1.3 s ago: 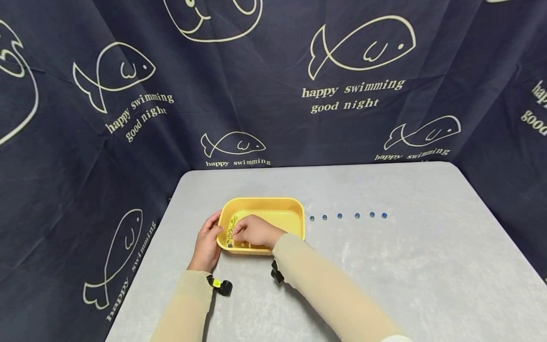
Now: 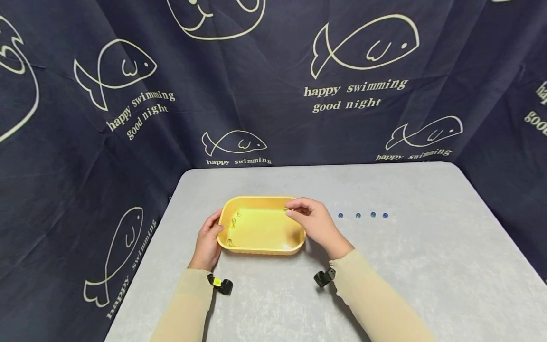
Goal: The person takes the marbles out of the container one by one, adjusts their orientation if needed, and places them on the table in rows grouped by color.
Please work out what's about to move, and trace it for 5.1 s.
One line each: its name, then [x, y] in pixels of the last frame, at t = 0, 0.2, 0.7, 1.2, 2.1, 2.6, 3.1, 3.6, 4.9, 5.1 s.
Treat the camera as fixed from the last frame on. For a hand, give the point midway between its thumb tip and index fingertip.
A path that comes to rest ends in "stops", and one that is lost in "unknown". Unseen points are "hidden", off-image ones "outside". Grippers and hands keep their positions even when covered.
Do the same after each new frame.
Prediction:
yellow glass marble: [286, 209] [300, 211] [325, 218] [316, 229] [315, 233] stops
right hand: [291, 210] [306, 211] [331, 219] [321, 231] [320, 236] [320, 233] [307, 220] [263, 224] [240, 245] [240, 247]

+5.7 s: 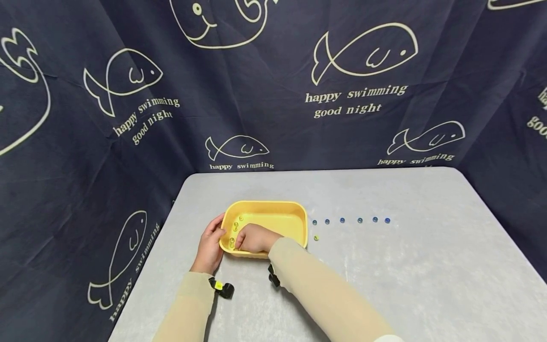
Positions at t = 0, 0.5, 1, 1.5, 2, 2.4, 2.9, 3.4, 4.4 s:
blue glass marble: hidden [233, 251] [231, 246] hidden hidden hidden [231, 244] [248, 235] [318, 214]
right hand: [242, 250] [243, 250] [243, 246] [240, 248] [242, 248] [242, 249] [237, 246] [252, 235] [324, 213]

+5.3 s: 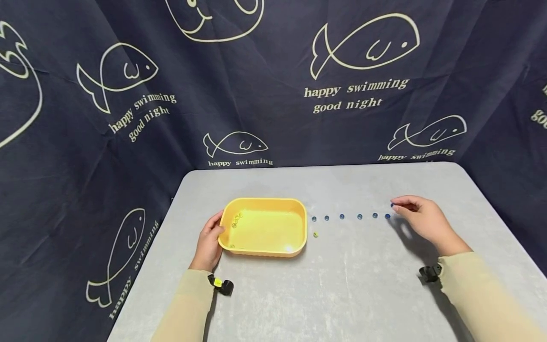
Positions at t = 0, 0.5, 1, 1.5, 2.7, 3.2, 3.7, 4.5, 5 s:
blue glass marble: [392, 204] [397, 208] [398, 213] stops
right hand: [399, 204] [404, 206] [405, 212] [405, 214] [347, 202] [297, 207] [265, 214] [242, 226] [239, 232]

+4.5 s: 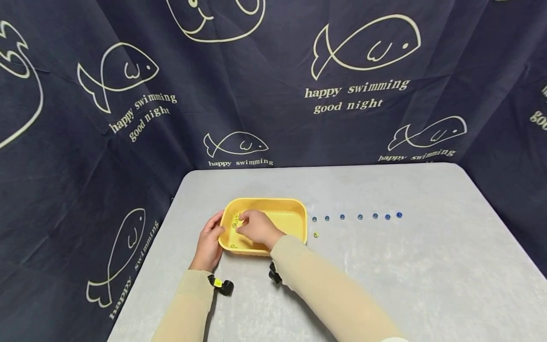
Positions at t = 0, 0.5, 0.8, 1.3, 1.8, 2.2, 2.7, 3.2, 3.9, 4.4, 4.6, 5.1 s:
clear yellowish glass marble: hidden hidden hidden hidden hidden hidden hidden hidden [247, 233] [276, 232] [289, 230] [317, 226]
right hand: [242, 226] [240, 233] [236, 235] [236, 239] [240, 229] [238, 230] [237, 232] [238, 237] [251, 235] [280, 233] [292, 232] [321, 227]

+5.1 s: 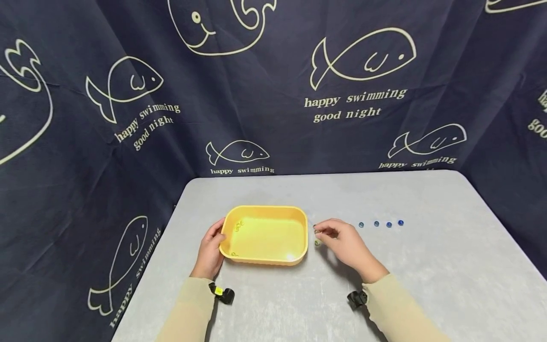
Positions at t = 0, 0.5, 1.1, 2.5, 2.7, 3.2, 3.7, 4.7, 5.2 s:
clear yellowish glass marble: [317, 233] [332, 234] [330, 240] stops
right hand: [321, 234] [338, 233] [336, 239] [332, 232] [319, 228] [269, 235] [247, 239] [236, 248] [237, 251]

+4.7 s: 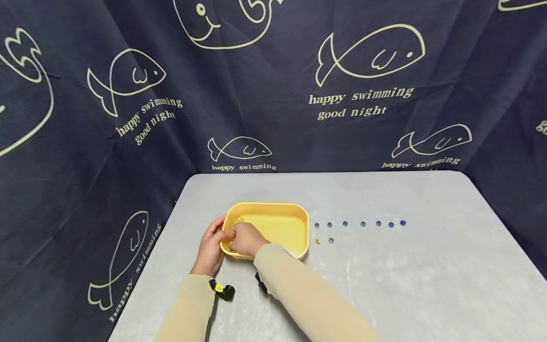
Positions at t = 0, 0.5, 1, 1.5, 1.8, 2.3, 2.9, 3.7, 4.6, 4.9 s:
yellow glass marble: hidden hidden hidden hidden hidden [239, 232] [284, 231] [350, 227] [348, 238] [347, 238]
right hand: [237, 246] [238, 248] [241, 245] [239, 243] [238, 237] [243, 233] [289, 234] [356, 228] [354, 240] [352, 240]

